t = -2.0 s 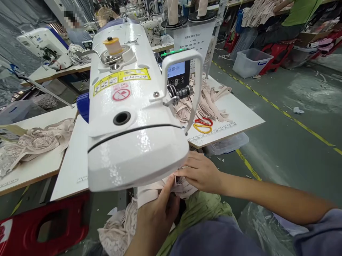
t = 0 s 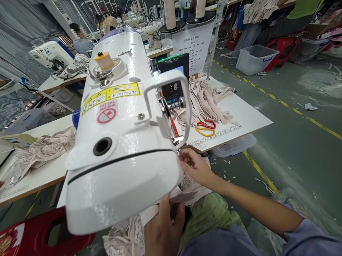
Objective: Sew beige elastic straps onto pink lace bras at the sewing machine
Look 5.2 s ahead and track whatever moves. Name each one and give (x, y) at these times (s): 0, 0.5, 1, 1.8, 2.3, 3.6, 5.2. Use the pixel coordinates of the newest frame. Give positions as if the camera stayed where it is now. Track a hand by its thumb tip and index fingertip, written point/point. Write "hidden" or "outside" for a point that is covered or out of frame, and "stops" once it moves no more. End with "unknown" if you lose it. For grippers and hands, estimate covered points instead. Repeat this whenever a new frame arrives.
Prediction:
red and yellow scissors: (204, 127) (204, 127) (204, 127) (204, 127) (204, 127) (196, 217) hidden
pink lace bra: (187, 191) (182, 193) (191, 190) (185, 207) (195, 190) (180, 203) (178, 213)
left hand: (175, 202)/(164, 181) (178, 205)/(159, 186) unknown
right hand: (178, 162)/(177, 156) (182, 180)/(183, 175) (195, 221)/(198, 229) (178, 210)/(174, 204) (197, 153)/(192, 151) (202, 218)/(192, 207) (187, 211)/(184, 203)

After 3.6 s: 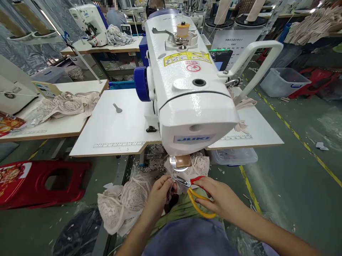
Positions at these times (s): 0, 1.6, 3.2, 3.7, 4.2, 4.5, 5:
red and yellow scissors: (196, 192) hidden (226, 123) stops
pink lace bra: (184, 178) (181, 185) (191, 179) (193, 177) (196, 175) (186, 170) (183, 170)
left hand: (177, 178)/(175, 188) (182, 190)/(183, 198) (181, 178)/(176, 159) (180, 177)/(176, 159) (179, 179)/(175, 161) (182, 179)/(176, 163) (185, 181)/(179, 163)
right hand: (198, 196)/(192, 186) (189, 186)/(185, 180) unknown

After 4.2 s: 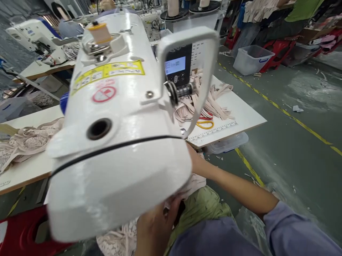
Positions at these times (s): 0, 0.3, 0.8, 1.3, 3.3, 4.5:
pink lace bra: (190, 187) (178, 185) (175, 186) (177, 186) (180, 180) (180, 180)
pink lace bra: hidden hidden hidden hidden (135, 227) (145, 229)
left hand: (173, 199)/(164, 178) (175, 200)/(165, 181) (178, 200)/(169, 180) (179, 202)/(153, 180) (113, 235)/(115, 232) unknown
right hand: (164, 155)/(167, 156) (172, 151)/(171, 151) (179, 161)/(179, 160) (179, 173)/(179, 168) (211, 170)/(210, 162) outside/(165, 255)

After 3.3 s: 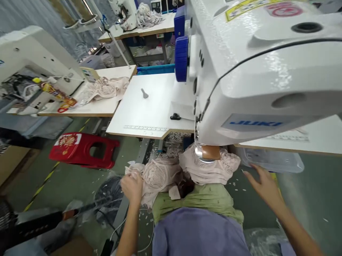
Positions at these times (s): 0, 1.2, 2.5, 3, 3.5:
pink lace bra: (155, 176) (162, 182) (136, 176) (155, 186) (157, 192)
pile of pink lace bras: (154, 188) (154, 188) (153, 198) (150, 207) (150, 207)
right hand: (245, 170)/(246, 165) (173, 214)/(171, 207) (150, 205)/(152, 188) (163, 179)/(167, 180) (173, 183)/(175, 178)

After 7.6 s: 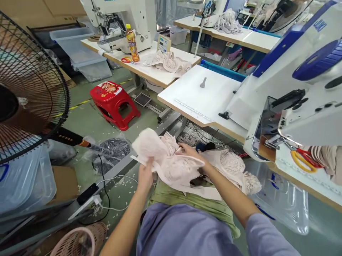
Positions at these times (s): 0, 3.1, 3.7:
pink lace bra: (168, 158) (284, 196) (296, 193)
pile of pink lace bras: (174, 174) (227, 145) (227, 145)
beige elastic strap: hidden outside (298, 174)
left hand: (156, 157)/(159, 157) (267, 173)/(265, 175) (301, 183)/(285, 195)
right hand: (177, 147)/(176, 145) outside (314, 171)/(290, 175)

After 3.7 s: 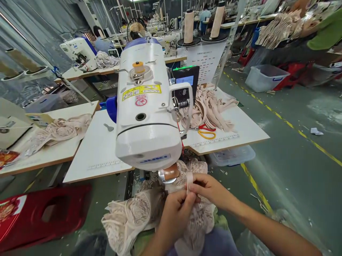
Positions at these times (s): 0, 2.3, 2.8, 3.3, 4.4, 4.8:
pink lace bra: (195, 210) (181, 205) (182, 204) (183, 195) (182, 183) (186, 181)
left hand: (194, 192)/(199, 205) (167, 185)/(170, 173) (166, 176)/(168, 171) (167, 176)/(170, 171) (171, 185)/(168, 177) (182, 187)/(177, 171)

